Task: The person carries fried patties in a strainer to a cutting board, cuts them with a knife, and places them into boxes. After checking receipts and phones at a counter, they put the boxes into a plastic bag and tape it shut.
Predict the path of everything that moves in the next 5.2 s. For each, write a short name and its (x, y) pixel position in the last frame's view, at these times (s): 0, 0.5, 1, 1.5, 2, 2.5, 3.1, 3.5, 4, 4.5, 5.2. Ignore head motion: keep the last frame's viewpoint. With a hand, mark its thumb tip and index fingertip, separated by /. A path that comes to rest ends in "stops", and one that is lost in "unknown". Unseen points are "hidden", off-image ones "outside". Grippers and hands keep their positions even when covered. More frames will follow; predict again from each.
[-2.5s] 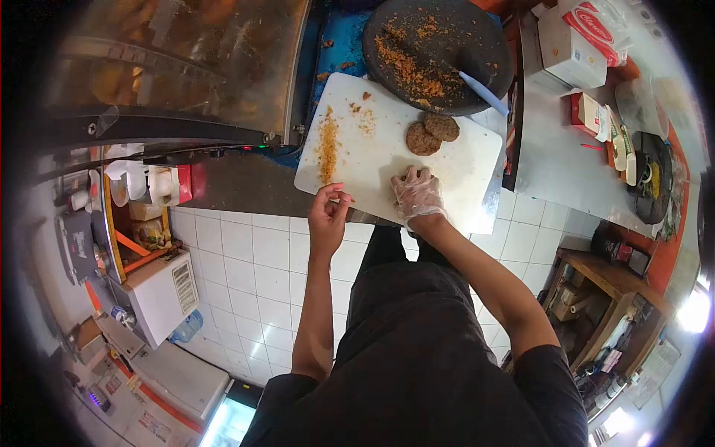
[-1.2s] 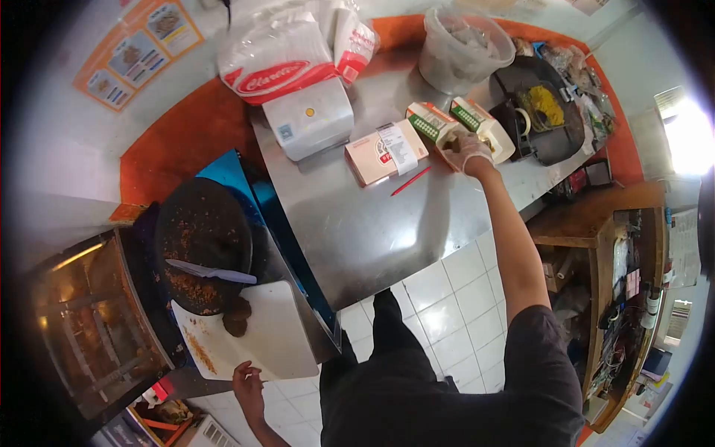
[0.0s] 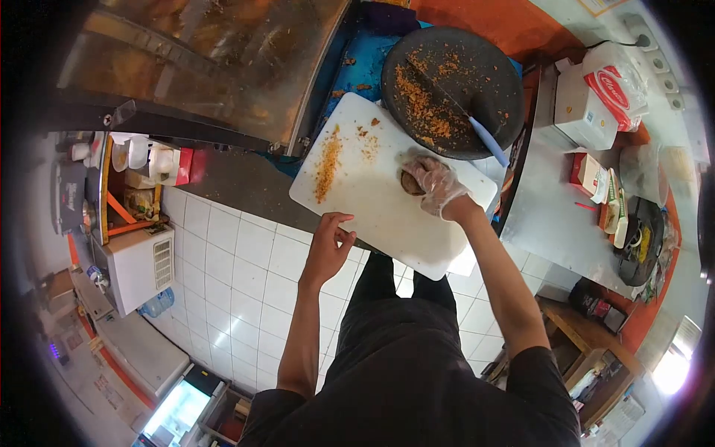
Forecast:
blue kitchen knife: (464, 114) (461, 110) (455, 116) (425, 199) (417, 201) (414, 191) (406, 194) (423, 191) (446, 139) (464, 119) (464, 119)
pair of brown fried patties: (414, 179) (414, 198) (414, 198) (414, 198) (414, 198) (414, 198) (414, 198) (414, 198) (414, 198) (401, 195) (404, 199)
left hand: (353, 232)/(353, 216) (364, 224)/(364, 206) (359, 220)/(358, 202) (355, 181)/(354, 168) (406, 171)/(398, 174) (401, 160)/(396, 164) (390, 160)/(384, 166) (414, 165)/(407, 167) (375, 183)/(376, 183) (339, 233)/(334, 223) (338, 238)/(329, 225)
right hand: (426, 188)/(412, 162) (485, 145)/(483, 127) (483, 155)/(487, 144) (437, 246)/(445, 238) (433, 242)/(442, 243) (432, 231)/(443, 232) (426, 228)/(436, 231) (438, 229)/(448, 229) (481, 190)/(491, 181) (392, 200)/(398, 175) (408, 202)/(404, 182)

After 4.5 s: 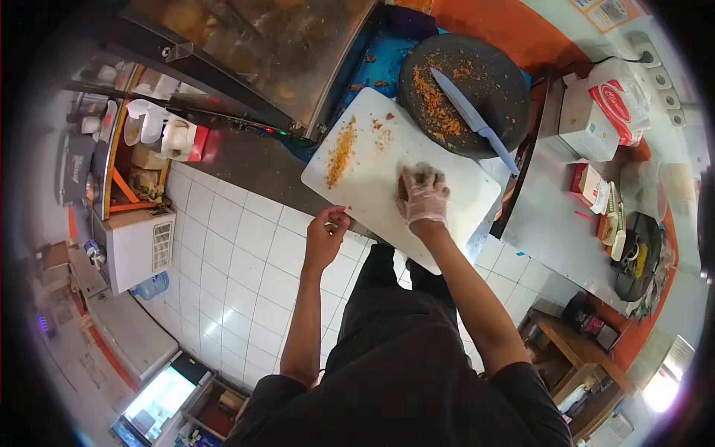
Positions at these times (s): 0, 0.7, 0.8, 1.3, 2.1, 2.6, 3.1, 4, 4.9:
pair of brown fried patties: (411, 184) (412, 190) (416, 187) (426, 192) (471, 210) (589, 262) (617, 248) stops
left hand: (348, 217)/(344, 208) (346, 222)/(339, 210) (346, 221)/(339, 209) (342, 228)/(334, 214) (368, 234)/(364, 215) (446, 253)/(441, 235) (484, 280)/(476, 267) (366, 322)/(358, 311) (590, 267)/(601, 235)
right hand: (402, 190)/(409, 167) (415, 194)/(413, 176) (420, 193)/(417, 174) (427, 198)/(421, 175) (492, 201)/(480, 185) (605, 260)/(603, 254) (632, 247)/(635, 247) (471, 206)/(467, 194) (595, 208)/(598, 195)

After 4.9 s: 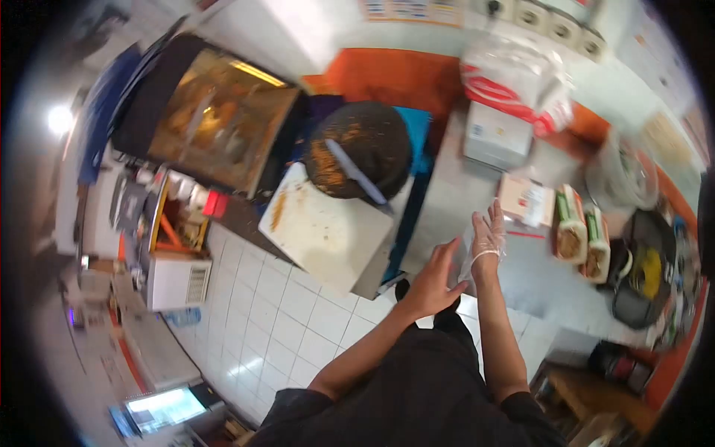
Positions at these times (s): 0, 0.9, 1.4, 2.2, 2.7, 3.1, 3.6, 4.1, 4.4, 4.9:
small yellow sauce cup: hidden hidden hidden (221, 175) (241, 168) (220, 181) (251, 225) (328, 246) (424, 277) (439, 280)
food warmer glass door: (184, 177) (184, 177) (171, 167) (143, 189) (143, 189) (143, 189) (143, 189) (143, 189) (143, 189) (147, 179)
left hand: (466, 279)/(460, 235) (236, 206)/(229, 196) (209, 183)/(203, 181) (217, 180)/(218, 178) (239, 172)/(240, 169) (218, 183)/(220, 183) (230, 233)/(233, 227) (229, 190)/(227, 188) (231, 192)/(227, 189) (167, 171)/(161, 168)
right hand: (476, 212)/(493, 198) (283, 182)/(282, 181) (287, 186)/(290, 185) (294, 247)/(298, 243) (302, 260)/(307, 255) (292, 257)/(298, 253) (226, 236)/(232, 232) (287, 249)/(294, 250) (375, 273)/(382, 274) (404, 315)/(415, 327)

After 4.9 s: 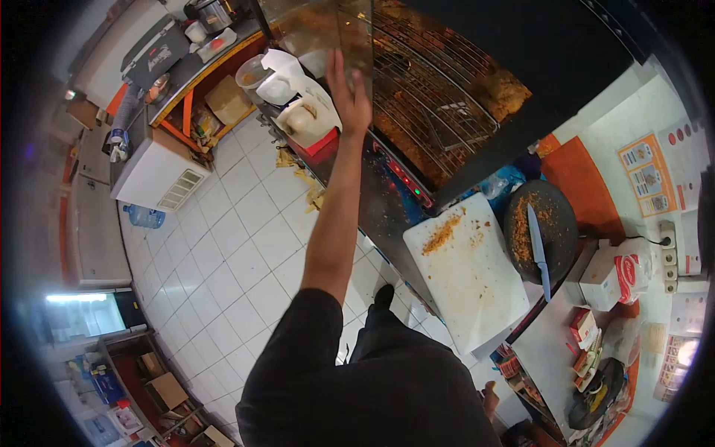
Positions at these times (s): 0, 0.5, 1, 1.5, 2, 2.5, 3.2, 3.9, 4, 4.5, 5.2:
bunch of sliced patty strips: hidden hidden (582, 364) (582, 364) (582, 364) (582, 364) (565, 373) hidden hidden hidden hidden
white, orange and green takeaway box: (585, 363) (585, 363) (585, 363) (585, 363) (585, 363) (583, 354) (570, 366) (572, 376) (572, 374) (565, 376) (574, 376)
small yellow sauce cup: (521, 360) (535, 369) (548, 378) (512, 395) outside outside outside outside outside hidden hidden
food warmer glass door: (333, 50) (379, 64) (480, 162) hidden hidden hidden hidden hidden hidden hidden hidden
left hand: (363, 69)/(341, 50) (413, 99)/(380, 64) (469, 208)/(445, 157) (547, 392)/(556, 376) (561, 384)/(564, 369) (579, 358)/(577, 354) (578, 360)/(575, 356) (575, 375)/(566, 372) (571, 375)/(562, 371) (564, 377)/(557, 375) (567, 384)/(577, 373)
right hand: (491, 379)/(484, 386) (493, 379)/(485, 385) (577, 410)/(577, 404) (542, 436)/(538, 434) unknown

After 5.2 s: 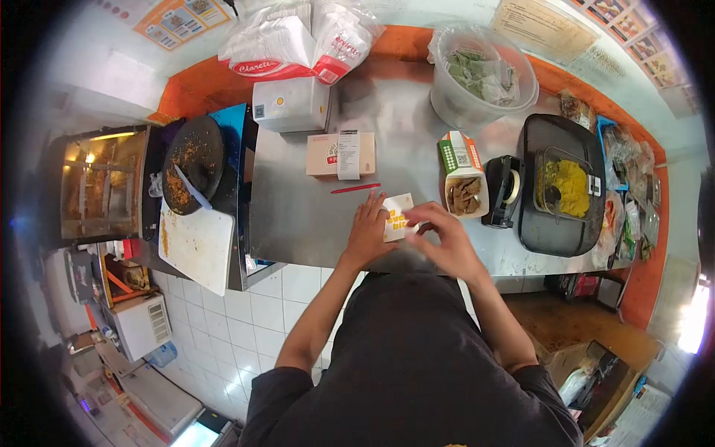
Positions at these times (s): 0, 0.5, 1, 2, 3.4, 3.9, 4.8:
white, orange and green takeaway box: (397, 217) (400, 216) (400, 214) (412, 203) hidden (540, 369) (548, 434)
small yellow sauce cup: hidden hidden outside (411, 220) hidden hidden hidden
left hand: (395, 236)/(387, 212) (395, 234)/(389, 214) (395, 235)/(390, 214) (412, 224)/(405, 196) (510, 284)/(522, 270) (530, 379)/(540, 366) (540, 440)/(551, 433)
right hand: (410, 240)/(408, 212) (467, 441)/(490, 437) (510, 396)/(497, 389) (439, 222)/(429, 213) (513, 367)/(498, 366) (494, 407)/(492, 399) outside

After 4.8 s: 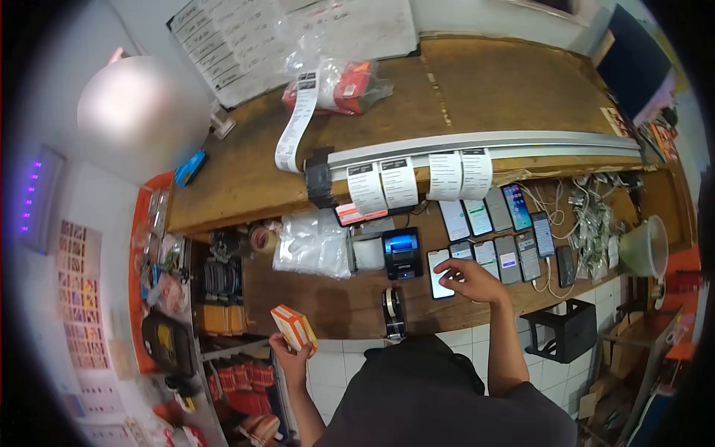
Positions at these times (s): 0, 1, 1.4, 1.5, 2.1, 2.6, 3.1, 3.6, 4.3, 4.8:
white, orange and green takeaway box: (294, 329) (297, 349) (299, 353) (300, 352) (304, 350) (307, 349) (306, 351) (307, 352) (304, 349) (297, 338)
white printed order receipt: (445, 175) (445, 175) (445, 175) (445, 175) (442, 189) (443, 193) (441, 181) (439, 176) (431, 242) (431, 242)
white printed order receipt: (399, 182) (399, 182) (399, 182) (399, 182) (399, 182) (399, 182) (399, 182) (399, 182) (394, 189) (533, 36)
left hand: (308, 342)/(284, 331) (312, 361)/(288, 354) (314, 364)/(291, 357) (315, 363)/(292, 355) (320, 364)/(295, 356) (323, 361)/(299, 353) (323, 363)/(297, 356) (324, 362)/(298, 356) (320, 360)/(295, 353) (313, 349)/(289, 342)
right hand: (440, 282)/(437, 273) (484, 192)/(494, 186) (489, 197)/(495, 187) (493, 193)/(497, 182) (455, 199)/(455, 190) (457, 206)/(456, 184) (450, 188)/(446, 166) (417, 190)/(423, 174) (409, 200)/(406, 197) (535, 10)/outside

